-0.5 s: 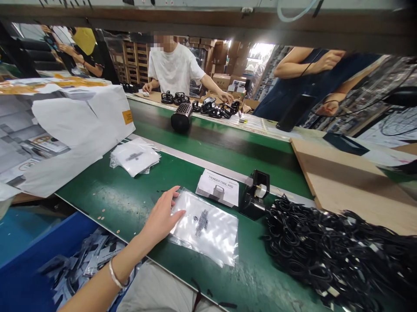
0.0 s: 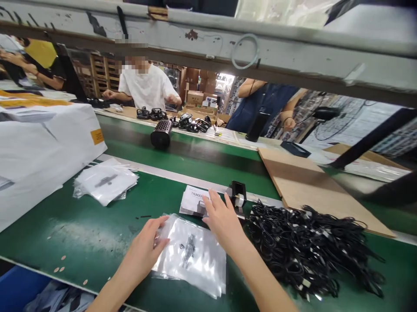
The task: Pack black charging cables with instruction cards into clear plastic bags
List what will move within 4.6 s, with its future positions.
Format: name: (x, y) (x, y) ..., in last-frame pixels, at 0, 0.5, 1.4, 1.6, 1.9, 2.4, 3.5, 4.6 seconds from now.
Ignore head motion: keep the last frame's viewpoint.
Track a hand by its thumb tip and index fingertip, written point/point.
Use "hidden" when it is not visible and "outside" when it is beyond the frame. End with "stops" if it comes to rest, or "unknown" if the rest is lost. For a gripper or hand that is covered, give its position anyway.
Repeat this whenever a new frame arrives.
white instruction card: (198, 200) (201, 201) (263, 279) (266, 278) (256, 272) (244, 294) (195, 250) (196, 254)
left hand: (164, 235)/(168, 219) (196, 280)/(202, 250) (215, 263)/(211, 266) (214, 258)/(212, 270) (217, 259)/(213, 273) (217, 270)/(216, 271) (221, 267)/(215, 272) (218, 256)/(212, 260)
right hand: (208, 215)/(203, 203) (210, 206)/(205, 206) (283, 302)/outside (286, 302)/outside (273, 296)/(273, 311) (258, 310)/outside (229, 253)/(225, 254) (220, 252)/(211, 252)

